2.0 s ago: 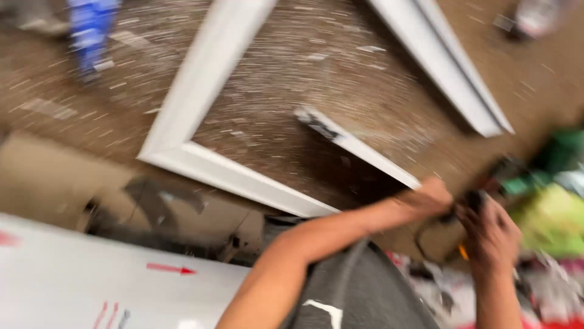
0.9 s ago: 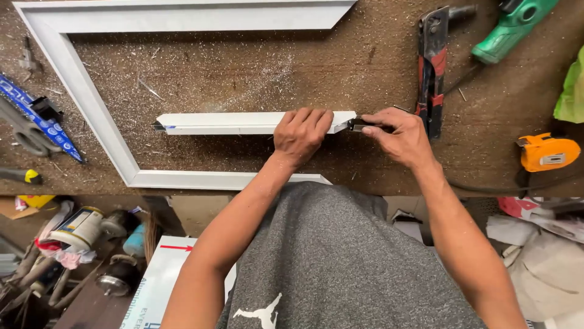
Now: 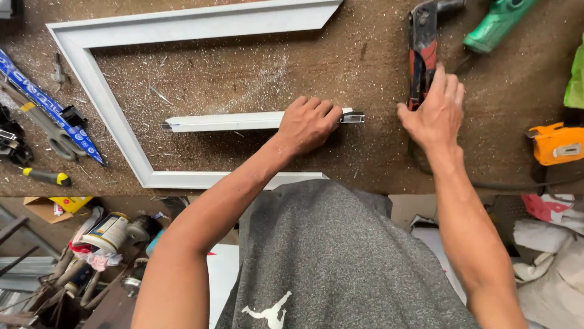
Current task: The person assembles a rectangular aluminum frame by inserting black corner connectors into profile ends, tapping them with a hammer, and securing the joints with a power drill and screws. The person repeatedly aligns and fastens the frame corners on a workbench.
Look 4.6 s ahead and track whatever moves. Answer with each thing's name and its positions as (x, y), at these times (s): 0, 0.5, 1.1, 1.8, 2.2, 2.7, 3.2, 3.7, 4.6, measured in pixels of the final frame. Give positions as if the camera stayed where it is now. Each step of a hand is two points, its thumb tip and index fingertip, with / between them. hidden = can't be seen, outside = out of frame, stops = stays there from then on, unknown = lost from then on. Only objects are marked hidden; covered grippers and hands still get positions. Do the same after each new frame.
black corner connector: (353, 118) (356, 121) (351, 122) (342, 122) (338, 118) (337, 118) (333, 122) (341, 121) (332, 114)
black and red hand riveter: (422, 57) (401, 155) (386, 152) (374, 153) (376, 148) (353, 151) (353, 144) (380, 153) (391, 139)
left hand: (334, 112)/(332, 112) (343, 123)/(346, 115) (346, 127)/(347, 116) (338, 129)/(336, 118) (301, 124)/(305, 107) (302, 125)/(303, 117) (299, 126)/(306, 116) (336, 128)/(330, 122) (323, 125)/(325, 106)
right hand: (401, 105)/(442, 67) (384, 171)/(415, 142) (369, 165)/(398, 140) (359, 170)/(387, 140) (367, 184)/(377, 160) (345, 179)/(348, 161) (351, 178)/(358, 150) (359, 176)/(391, 146) (371, 168)/(410, 143)

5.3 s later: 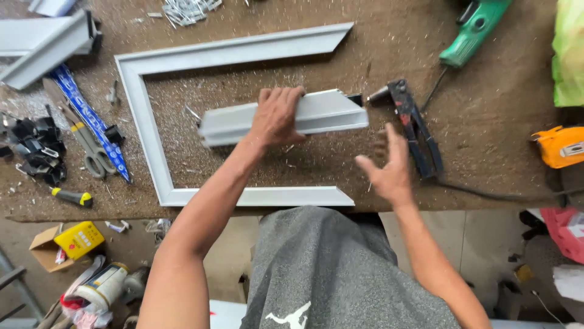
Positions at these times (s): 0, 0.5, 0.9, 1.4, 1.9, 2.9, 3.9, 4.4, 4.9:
short white mitered aluminum profile: (285, 117) (367, 145) (356, 136) (359, 128) (358, 125) (356, 121) (352, 124) (348, 128) (347, 130)
three-sided white aluminum frame: (146, 133) (146, 133) (146, 133) (146, 133) (145, 133) (144, 132) (149, 137) (149, 142) (152, 145)
left hand: (300, 141)/(303, 92) (310, 88)/(287, 57) (324, 63)/(315, 24) (322, 56)/(314, 29) (319, 53)/(312, 27) (319, 52)/(310, 18) (328, 207)/(328, 186) stops
right hand: (357, 159)/(387, 123) (356, 164)/(391, 118) (349, 150)/(379, 118) (352, 143)/(380, 113) (351, 140)/(378, 107) (354, 137)/(379, 104) (355, 147)/(372, 123) (353, 145)/(367, 123) (353, 146)/(367, 124)

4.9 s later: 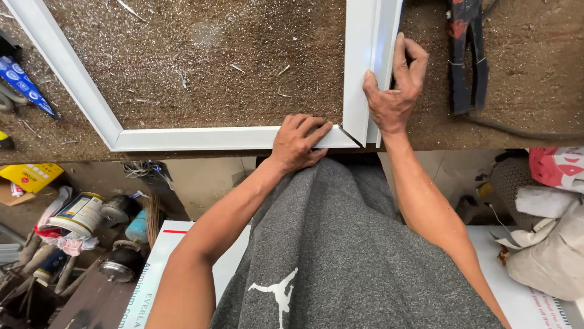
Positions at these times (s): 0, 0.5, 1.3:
right hand: (373, 71)/(402, 37) (364, 108)/(379, 78) (365, 106)/(369, 80)

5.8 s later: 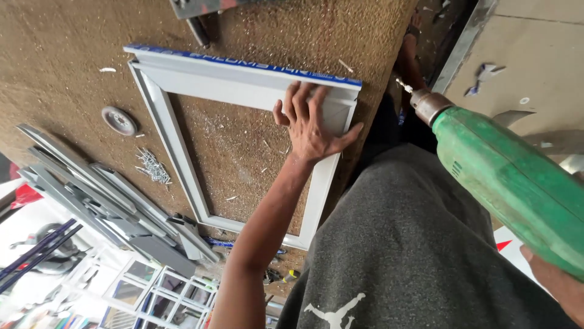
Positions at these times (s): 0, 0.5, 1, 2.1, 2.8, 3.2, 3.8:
green power drill: hidden hidden (455, 228) (444, 227) (449, 185) (418, 96) outside
left hand: (361, 123)/(327, 89) (360, 141)/(326, 93) (348, 136)/(324, 103) (343, 136)/(321, 104) (340, 135)/(319, 102) (349, 129)/(325, 105) (350, 117)/(319, 93)

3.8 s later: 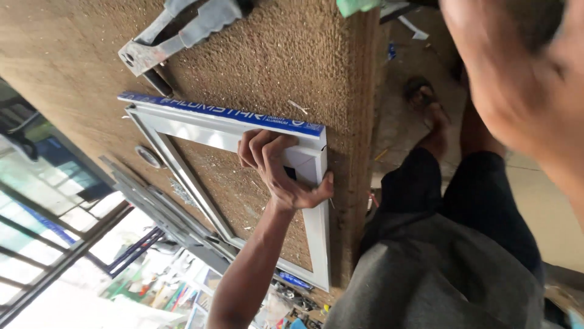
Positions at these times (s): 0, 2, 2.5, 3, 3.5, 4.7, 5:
green power drill: (358, 6) hidden (361, 328) (340, 317) (303, 313) outside outside
left hand: (337, 172)/(293, 144) (348, 192)/(316, 149) (354, 197)/(319, 149) (356, 193)/(318, 147) (359, 191)/(327, 143) (367, 193)/(331, 140) (374, 192)/(333, 140)

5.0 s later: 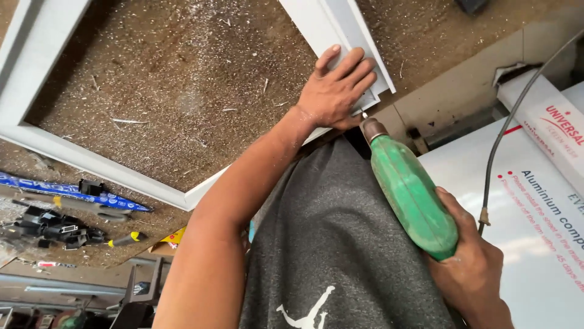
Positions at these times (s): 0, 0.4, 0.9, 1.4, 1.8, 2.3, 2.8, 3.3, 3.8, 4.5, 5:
green power drill: (412, 194) (413, 191) (399, 190) (385, 191) (404, 191) (475, 210) (428, 208) (443, 203) (429, 207) (427, 213) (425, 208)
left hand: (360, 122)/(370, 74) (358, 120)/(369, 74) (361, 121)/(368, 75) (367, 118)/(366, 76) (361, 124)/(365, 76) (353, 118)/(365, 80) (365, 106)/(369, 74) (367, 102)/(370, 71) (363, 107)/(365, 72) (355, 108)/(366, 72) (355, 107)/(360, 71)
right hand: (418, 242)/(446, 194) (420, 235)/(445, 191) (407, 238)/(430, 190) (417, 226)/(406, 188) (418, 247)/(433, 186) (466, 257)/(511, 210) (431, 249)/(461, 208) (446, 226)/(466, 203) (439, 237)/(452, 209) (436, 248)/(455, 211) (429, 237)/(451, 207)

